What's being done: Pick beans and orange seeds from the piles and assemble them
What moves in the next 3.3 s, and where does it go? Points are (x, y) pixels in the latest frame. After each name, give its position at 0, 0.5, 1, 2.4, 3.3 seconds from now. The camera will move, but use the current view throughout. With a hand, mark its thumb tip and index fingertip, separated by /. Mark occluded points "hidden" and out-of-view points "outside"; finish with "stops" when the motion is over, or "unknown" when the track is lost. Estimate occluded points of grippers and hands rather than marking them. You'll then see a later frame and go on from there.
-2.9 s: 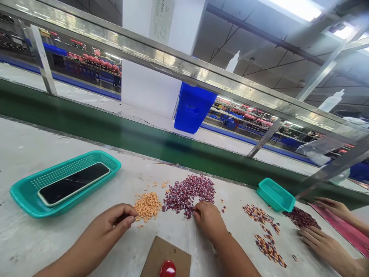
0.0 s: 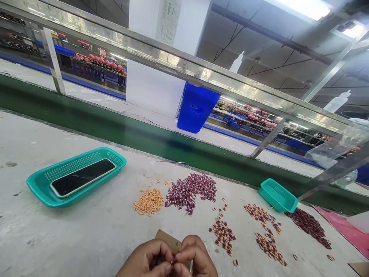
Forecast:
small orange seed: (171, 263) (175, 260) (179, 257) hidden hidden
small purple bean: hidden hidden hidden (189, 214) (171, 251)

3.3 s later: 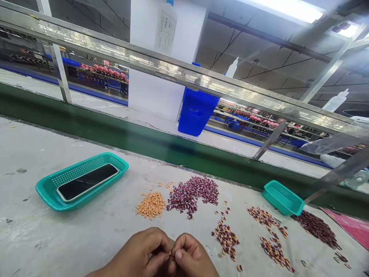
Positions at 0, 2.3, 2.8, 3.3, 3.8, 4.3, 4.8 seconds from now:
left hand: (162, 256)/(168, 263) (172, 268)/(167, 268) unknown

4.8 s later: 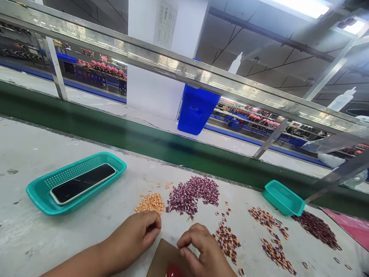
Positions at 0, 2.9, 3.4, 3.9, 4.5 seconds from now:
small purple bean: (179, 249) hidden hidden (182, 269) hidden

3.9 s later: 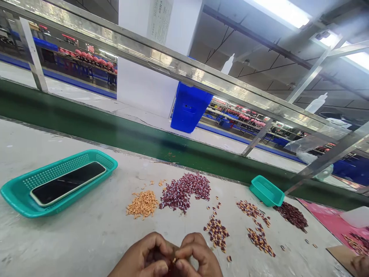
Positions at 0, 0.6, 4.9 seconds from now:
left hand: (166, 262)/(164, 258) (138, 209)/(137, 215) (168, 276)/(163, 265)
right hand: (179, 256)/(177, 255) (189, 214)/(188, 216) (170, 272)/(168, 270)

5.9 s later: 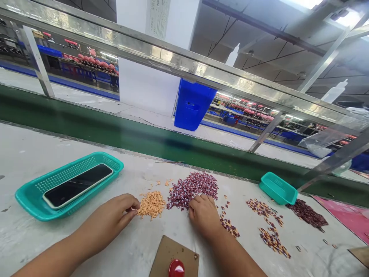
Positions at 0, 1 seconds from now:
left hand: (137, 210)/(138, 216) (146, 216)/(146, 228)
right hand: (193, 207)/(191, 212) (199, 232)/(191, 235)

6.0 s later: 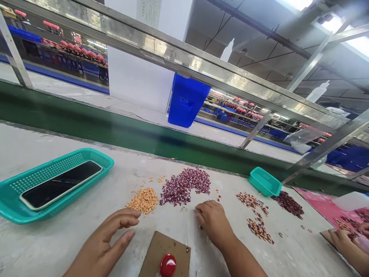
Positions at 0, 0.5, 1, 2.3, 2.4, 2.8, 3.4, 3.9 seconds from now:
small orange seed: hidden hidden hidden (160, 252) (160, 256) (163, 261) (163, 261) (167, 263)
small purple bean: hidden hidden (184, 222) hidden hidden (166, 260) (165, 262) (168, 264)
left hand: (132, 231)/(135, 228) (126, 212)/(128, 217) unknown
right hand: (202, 212)/(196, 212) (190, 201)/(186, 206) (188, 221)/(180, 222) (174, 255)/(176, 259) (174, 257)/(174, 259) (172, 260)/(170, 260) (168, 265)/(167, 264) (171, 261)/(171, 264)

